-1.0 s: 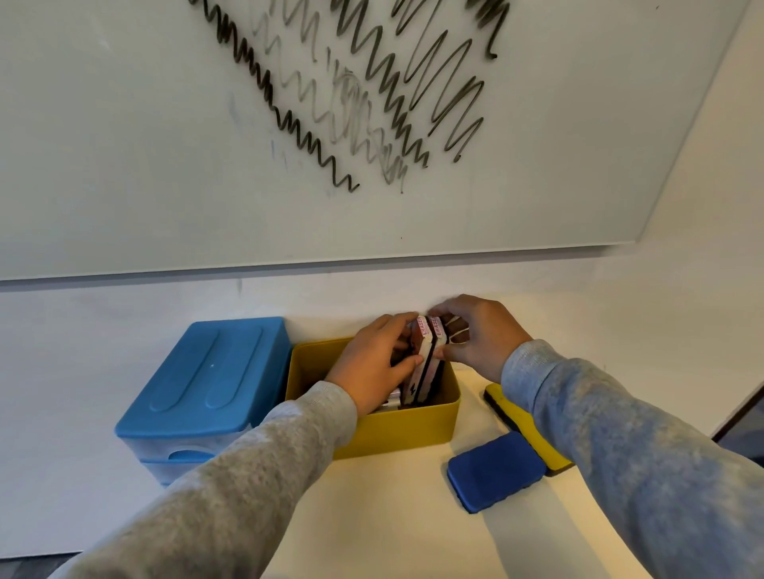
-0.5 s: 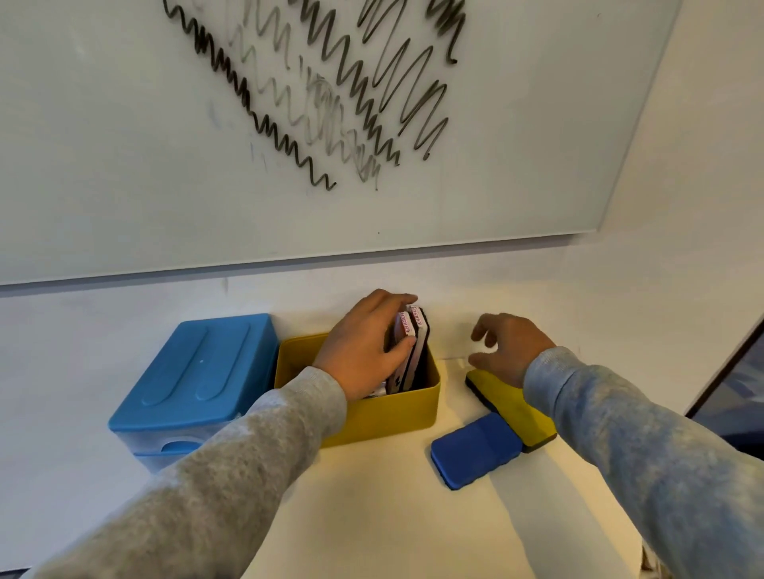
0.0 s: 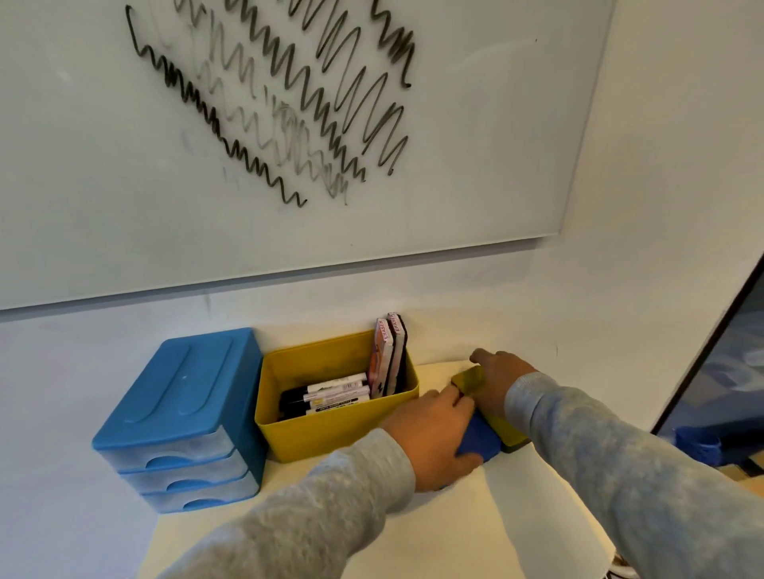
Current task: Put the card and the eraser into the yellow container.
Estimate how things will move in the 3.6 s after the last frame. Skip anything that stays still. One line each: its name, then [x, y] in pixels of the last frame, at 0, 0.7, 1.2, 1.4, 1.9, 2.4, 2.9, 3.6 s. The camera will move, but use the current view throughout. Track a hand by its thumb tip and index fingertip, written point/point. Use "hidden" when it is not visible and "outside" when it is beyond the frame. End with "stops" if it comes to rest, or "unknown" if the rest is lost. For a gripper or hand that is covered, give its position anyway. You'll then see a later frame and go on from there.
blue whiteboard eraser: [477, 438] [454, 416] [373, 344] [372, 356] [387, 367] [387, 366] [384, 373] [382, 373]
yellow whiteboard eraser: [491, 408] [489, 382] [429, 321] [410, 333] [399, 364] stops
left hand: [482, 449]/[470, 411] [458, 433]/[472, 376] [375, 347]/[368, 295] [375, 368]/[367, 318] [389, 388]/[379, 342] [390, 384]/[383, 347] [386, 401]/[382, 348] [378, 402]/[372, 361]
right hand: [463, 388]/[471, 359] [458, 365]/[474, 336] [420, 293]/[441, 266] [404, 307]/[422, 280] [385, 344]/[404, 346] [398, 344]/[401, 339] [397, 348]/[400, 341] [397, 343]/[395, 343]

